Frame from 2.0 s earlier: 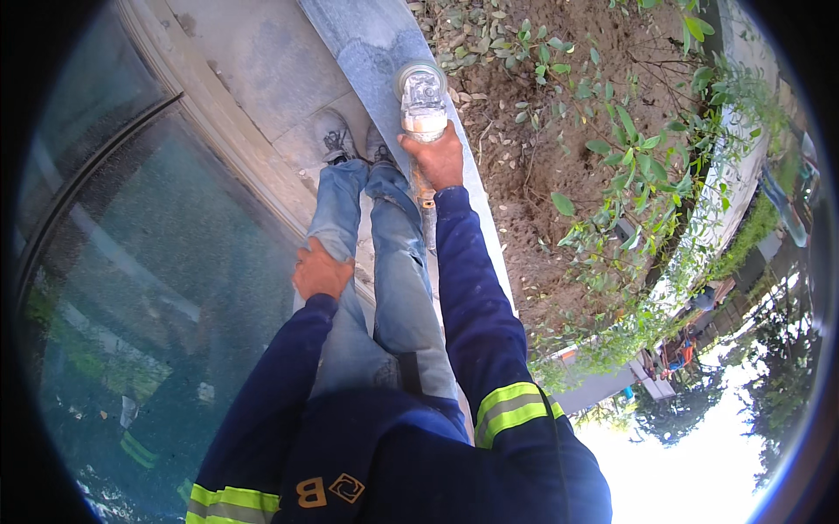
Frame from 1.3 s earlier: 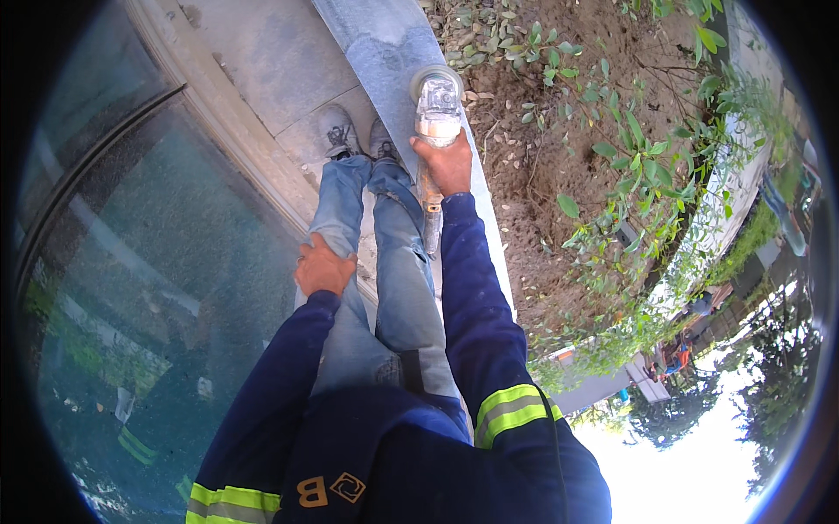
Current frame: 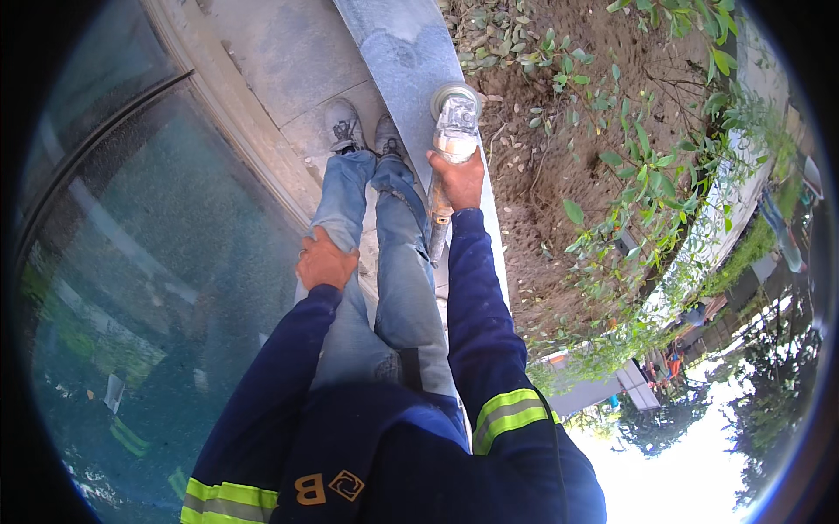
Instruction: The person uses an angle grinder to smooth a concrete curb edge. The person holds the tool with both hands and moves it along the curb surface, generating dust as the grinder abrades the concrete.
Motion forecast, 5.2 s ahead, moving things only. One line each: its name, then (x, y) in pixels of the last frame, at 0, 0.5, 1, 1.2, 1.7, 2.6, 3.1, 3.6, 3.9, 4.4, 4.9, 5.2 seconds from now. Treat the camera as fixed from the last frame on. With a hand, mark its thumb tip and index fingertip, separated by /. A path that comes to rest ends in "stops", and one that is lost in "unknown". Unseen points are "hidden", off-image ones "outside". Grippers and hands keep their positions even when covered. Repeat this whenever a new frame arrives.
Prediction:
dusty corded angle grinder: (452, 153) (442, 151) (440, 122) (429, 138) (429, 124) (414, 157) (402, 136) (422, 129) (422, 142) (415, 142) (420, 136) (440, 128)
left hand: (354, 253)/(320, 236) (352, 253)/(317, 234) (350, 253)/(317, 235) (352, 254)/(318, 236) (355, 253)/(320, 236) (402, 229)/(398, 220) (394, 209)/(390, 205) (404, 206)/(397, 202) (403, 218)/(397, 212) (402, 213)/(393, 218) (406, 210)/(398, 209) (416, 206)/(410, 201)
right hand: (430, 152)/(454, 143) (420, 154)/(447, 145) (417, 124)/(444, 114) (406, 142)/(436, 131) (403, 128)/(434, 115) (393, 153)/(414, 145) (383, 137)/(407, 129) (400, 124)/(424, 119) (400, 138)/(422, 132) (391, 137)/(416, 132) (399, 132)/(421, 125) (417, 122)/(439, 116)

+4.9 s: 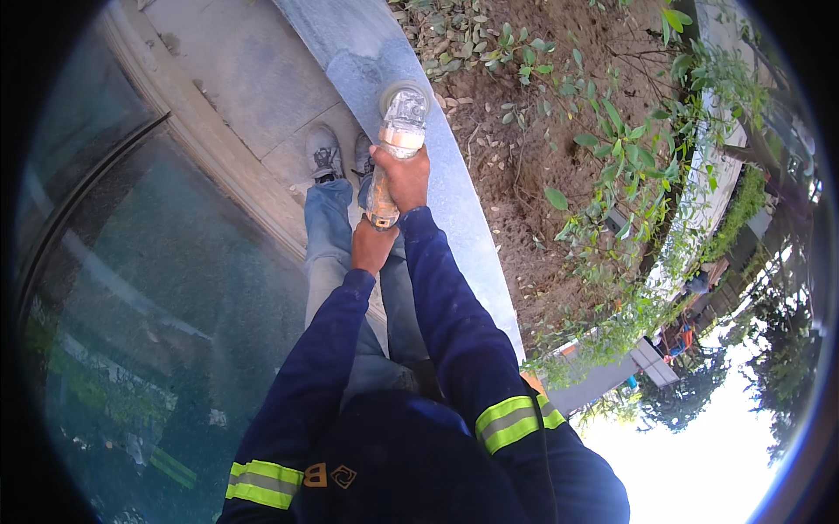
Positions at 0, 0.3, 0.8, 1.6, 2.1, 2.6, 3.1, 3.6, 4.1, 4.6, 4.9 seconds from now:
dusty corded angle grinder: (397, 149) (415, 138) (392, 161) (410, 122) (413, 130) (408, 133) (401, 121) (407, 126) (414, 134) (398, 134) (410, 129)
left hand: (394, 224)/(386, 225) (403, 219)/(396, 215) (389, 233)/(383, 229) (400, 197)/(392, 195) (407, 205)/(398, 204) (405, 209)/(395, 212) (407, 199)/(397, 202) (408, 195)/(403, 195) (412, 210)/(405, 208) (403, 209)/(394, 212) (409, 209)/(395, 202)
right hand: (375, 148)/(396, 138) (392, 135)/(412, 127) (374, 158)/(399, 149) (387, 120)/(401, 110) (384, 130)/(403, 116) (376, 134)/(394, 120) (369, 128)/(387, 111) (380, 115)/(394, 100) (392, 129)/(404, 113) (377, 130)/(390, 117) (386, 124)/(396, 111)

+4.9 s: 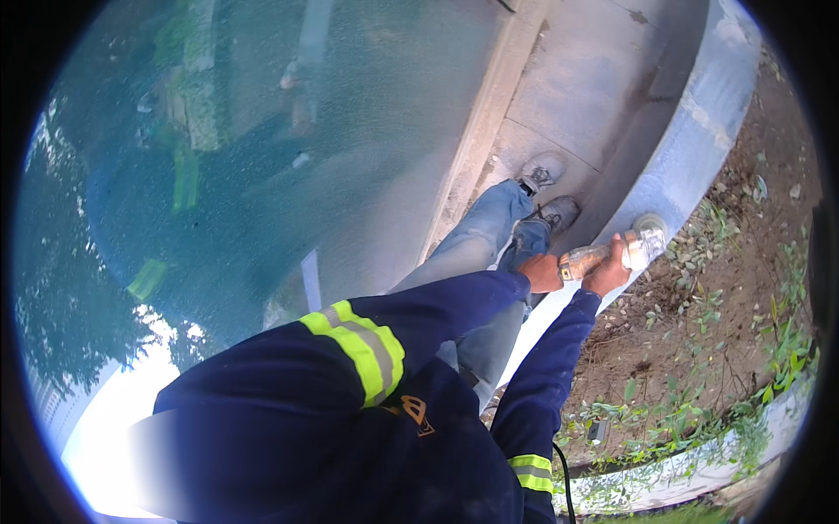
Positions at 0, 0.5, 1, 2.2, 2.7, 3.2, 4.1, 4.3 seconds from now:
dusty corded angle grinder: (616, 253) (606, 261) (603, 248) (610, 238) (611, 247) (604, 259) (591, 235) (579, 248)
left hand: (554, 283)/(549, 267) outside unknown
right hand: (617, 237)/(623, 235) (604, 245)/(615, 247) (595, 229)/(610, 233) (601, 223)/(613, 228) (603, 232)/(614, 236) (596, 241)/(607, 246) (586, 221)/(594, 234) (578, 235)/(584, 246)

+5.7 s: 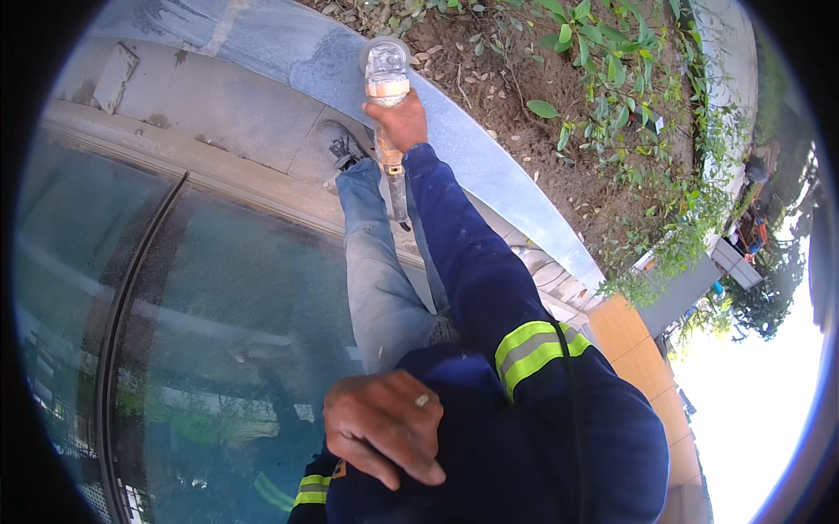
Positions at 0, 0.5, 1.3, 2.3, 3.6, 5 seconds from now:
dusty corded angle grinder: (387, 98) (391, 110) (398, 93) (405, 90) (387, 71) (364, 75)
left hand: (393, 473)/(430, 466) (411, 493)/(421, 490) outside (387, 248)/(347, 240) stops
right hand: (368, 108)/(396, 96) (368, 116)/(392, 104) (368, 102)/(379, 83) (381, 95)/(399, 79) (365, 81)/(379, 65) (341, 88)/(366, 71)

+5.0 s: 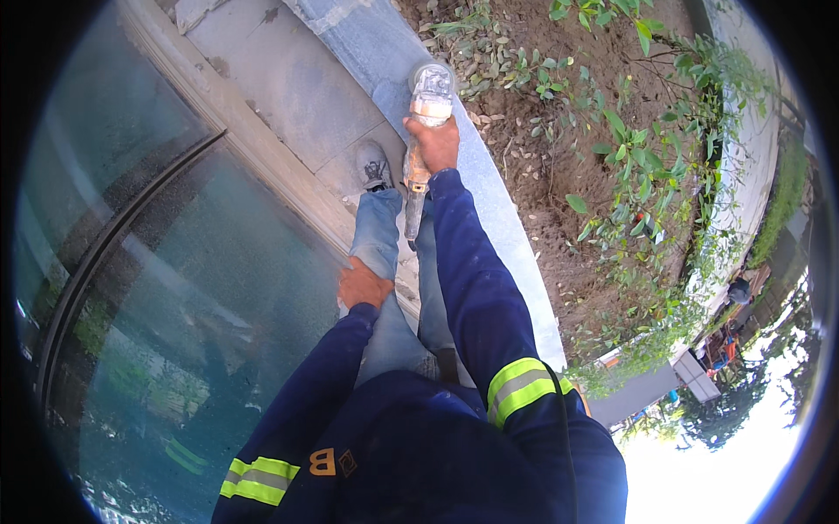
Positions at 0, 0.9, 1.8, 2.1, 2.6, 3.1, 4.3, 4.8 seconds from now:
dusty corded angle grinder: (429, 118) (430, 161) (417, 140) (434, 167) (423, 149) (421, 136) (432, 159) (430, 158)
left hand: (387, 282)/(353, 264) (388, 285)/(351, 265) (403, 257)/(368, 228) (438, 239)/(421, 223) (430, 218)/(425, 221) (430, 209)/(428, 212) (432, 224)/(428, 228) (433, 224)/(429, 230)
right hand: (407, 122)/(431, 115) (410, 160)/(435, 156) (401, 146)/(425, 139) (414, 165)/(431, 154) (404, 152)/(423, 142) (404, 140)/(426, 132) (407, 161)/(428, 151) (406, 161)/(430, 152)

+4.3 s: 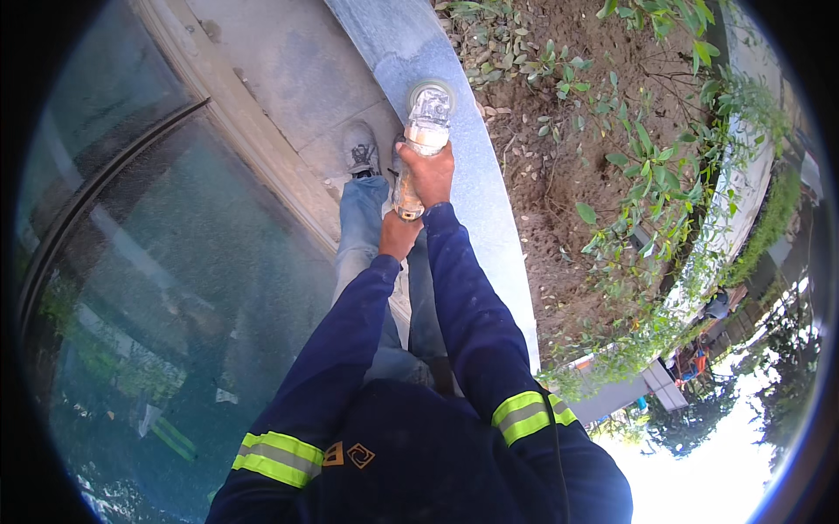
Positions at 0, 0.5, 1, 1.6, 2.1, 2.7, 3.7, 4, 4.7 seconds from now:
dusty corded angle grinder: (423, 145) (422, 145) (399, 144) (400, 154) (420, 148) (419, 137) (425, 139) (435, 115) (431, 112)
left hand: (417, 216)/(411, 220) (417, 216)/(413, 222) (398, 216)/(398, 214) (399, 218)/(396, 221) (407, 212)/(403, 212) (419, 209)/(411, 206) (428, 208)/(422, 205) (432, 192)/(424, 191) (428, 189)/(422, 188)
right hand: (398, 145)/(421, 136) (396, 146)/(422, 137) (381, 145)/(409, 132) (383, 156)/(411, 146) (402, 144)/(441, 140) (391, 139)/(428, 134) (398, 141)/(434, 134) (406, 117)/(444, 114) (403, 113)/(442, 111)

